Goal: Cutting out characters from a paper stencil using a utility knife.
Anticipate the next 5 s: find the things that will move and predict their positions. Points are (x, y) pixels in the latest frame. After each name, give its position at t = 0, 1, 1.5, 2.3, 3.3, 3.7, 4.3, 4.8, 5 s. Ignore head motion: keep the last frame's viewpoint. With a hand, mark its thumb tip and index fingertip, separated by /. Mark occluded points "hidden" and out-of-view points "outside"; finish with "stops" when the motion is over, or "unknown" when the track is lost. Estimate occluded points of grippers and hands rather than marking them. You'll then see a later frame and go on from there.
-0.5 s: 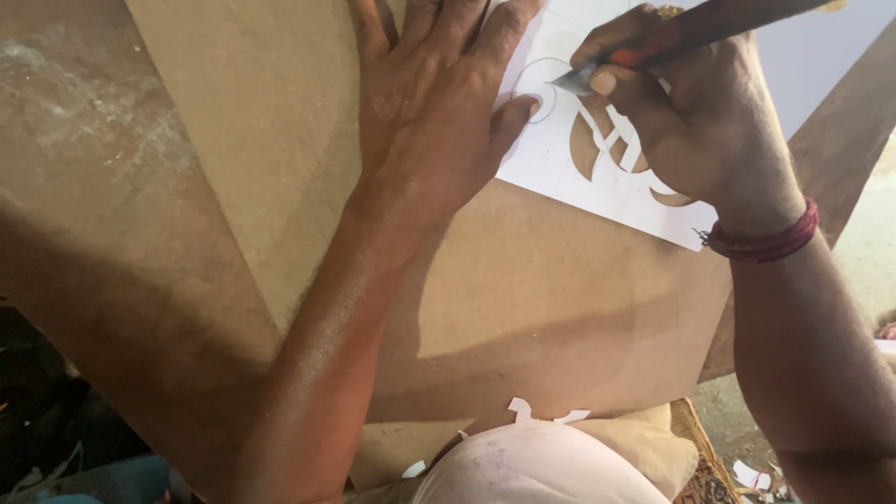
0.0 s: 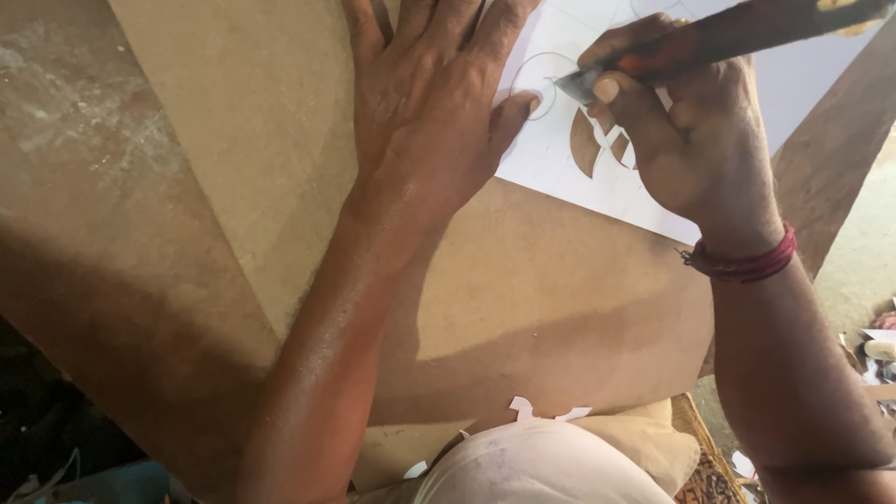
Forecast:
utility knife with dark red handle: (721, 38) (724, 100) (725, 129) (723, 142) (708, 167) (701, 161) outside (813, 98) (719, 152)
white paper stencil sheet: (672, 91) (680, 85) (685, 81) (697, 75) (756, 32) (756, 32) outside outside (515, 16)
right hand: (608, 73)/(595, 74) (610, 101)/(590, 109) (609, 124)/(603, 119) (619, 132)/(616, 129) (641, 146)/(626, 118) (638, 162)/(626, 136) (895, 83)/outside (716, 99)/(712, 94) (625, 156)/(619, 142)

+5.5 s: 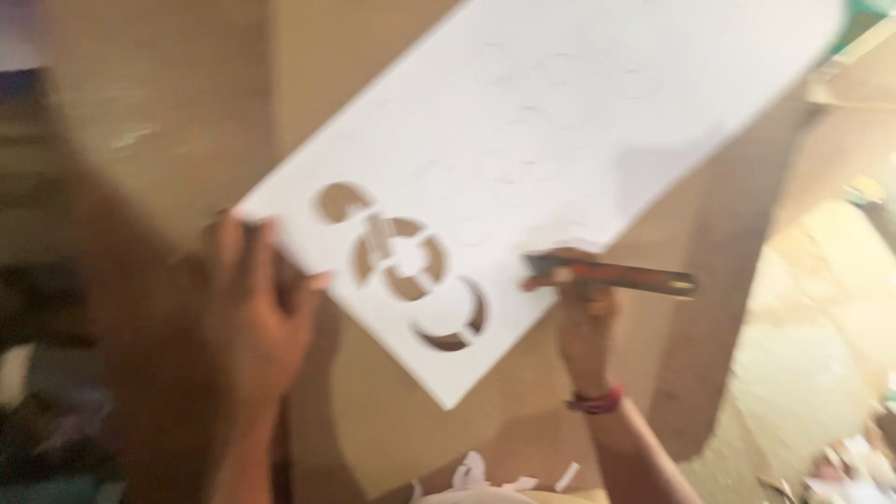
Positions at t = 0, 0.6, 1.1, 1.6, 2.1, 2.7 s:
utility knife with dark red handle: (612, 274) (599, 353) (641, 343) (675, 341) (696, 335) (651, 210)
white paper stencil sheet: (567, 147) (533, 213) (553, 214) (606, 219) (628, 216) (659, 240)
left hand: (327, 279)/(267, 223) (341, 304)/(272, 239) (392, 276)/(348, 187) (433, 271)/(404, 178) (451, 272)/(426, 182) (505, 269)/(476, 184)
right hand: (562, 273)/(558, 257) (545, 349)/(537, 331) (587, 333)/(582, 317) (623, 329)/(620, 316) (646, 330)/(641, 322) (580, 212)/(580, 209)

